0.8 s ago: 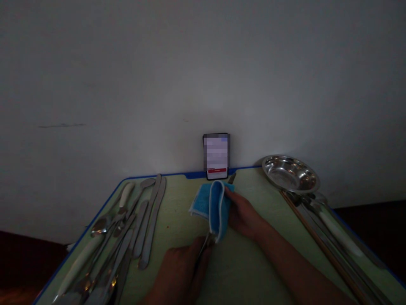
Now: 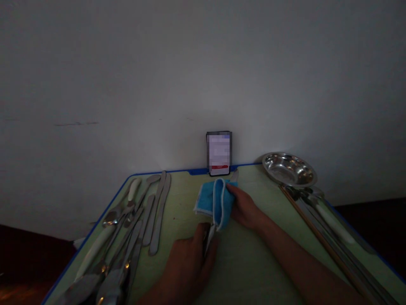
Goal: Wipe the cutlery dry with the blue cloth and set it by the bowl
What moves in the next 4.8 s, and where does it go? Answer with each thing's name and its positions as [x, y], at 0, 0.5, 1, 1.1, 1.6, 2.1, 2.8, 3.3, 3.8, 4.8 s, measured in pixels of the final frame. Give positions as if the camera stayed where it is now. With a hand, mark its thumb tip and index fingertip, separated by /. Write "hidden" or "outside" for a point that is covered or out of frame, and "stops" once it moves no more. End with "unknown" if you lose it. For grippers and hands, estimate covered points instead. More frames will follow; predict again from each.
blue cloth with white trim: [216, 200] [217, 199] [227, 189] [230, 194] [225, 199] [235, 187] [232, 189] [238, 185] [238, 193] [226, 190]
steel table knife: [216, 222] [216, 224] [221, 213] [222, 215] [224, 218] [228, 216] [226, 219] [228, 218] [226, 218] [222, 219]
left hand: [214, 239]/[214, 232] [215, 240]/[214, 231] [214, 235]/[215, 243] [214, 238]/[213, 248] [216, 241]/[214, 251] [217, 244]/[213, 259] stops
right hand: [225, 184]/[220, 187] [225, 183]/[218, 185] [240, 176]/[226, 179] [239, 175]/[229, 182] [226, 185]/[223, 185] [244, 172]/[232, 179] [238, 175]/[229, 185] [249, 174]/[234, 177] [246, 178]/[235, 182] [233, 178]/[226, 182]

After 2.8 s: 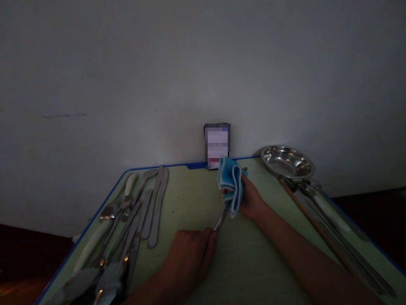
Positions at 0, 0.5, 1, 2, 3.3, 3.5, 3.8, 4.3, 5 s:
blue cloth with white trim: [231, 182] [237, 178] [237, 185] [225, 184] [219, 188] [229, 180] [230, 183] [228, 184] [214, 201]
steel table knife: [225, 212] [226, 211] [224, 211] [221, 212] [213, 200] [220, 204] [220, 205] [223, 200] [219, 192]
left hand: [216, 236]/[212, 249] [217, 236]/[213, 249] [216, 236]/[212, 250] [215, 235]/[211, 250] [209, 222]/[206, 242] [212, 230]/[209, 248] [213, 231]/[211, 246] [212, 230]/[218, 238] [212, 231]/[214, 236]
right hand: [236, 169]/[228, 178] [248, 167]/[232, 170] [245, 171]/[233, 176] [232, 172]/[225, 175] [227, 175]/[223, 176] [235, 170]/[233, 169] [231, 173]/[230, 172] [229, 174]/[227, 175] [222, 189]/[217, 188]

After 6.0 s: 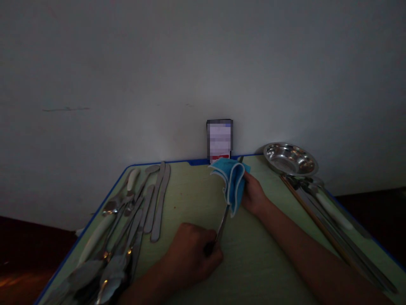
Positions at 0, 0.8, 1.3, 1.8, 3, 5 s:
blue cloth with white trim: [232, 180] [221, 183] [231, 183] [228, 185] [214, 191] [237, 176]
steel table knife: [227, 208] [222, 198] [213, 189] [173, 178] [217, 187] [175, 174]
left hand: [215, 246]/[209, 259] [215, 231]/[210, 236] [206, 221]/[211, 247] [199, 208]/[206, 219] [211, 211]/[212, 230] [149, 191]/[146, 209]
right hand: [237, 168]/[232, 169] [228, 173]/[224, 173] [235, 171]/[229, 178] [231, 173]/[227, 178] [223, 183]/[222, 187] [244, 170]/[244, 172]

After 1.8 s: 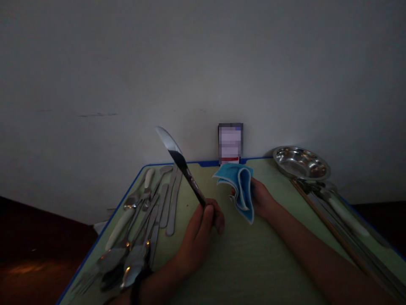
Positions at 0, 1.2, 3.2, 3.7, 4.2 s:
blue cloth with white trim: [239, 186] [225, 191] [247, 177] [228, 188] [230, 186]
steel table knife: [189, 176] [228, 187] [193, 172] [227, 183] [226, 192]
left hand: [212, 205]/[219, 215] [223, 209]/[224, 227] [172, 186]/[168, 202] [216, 202]/[215, 217] [223, 211]/[223, 224]
right hand: [242, 175]/[237, 179] [234, 183]/[233, 187] [254, 171]/[254, 173] [234, 180]/[231, 181] [236, 175]/[234, 176]

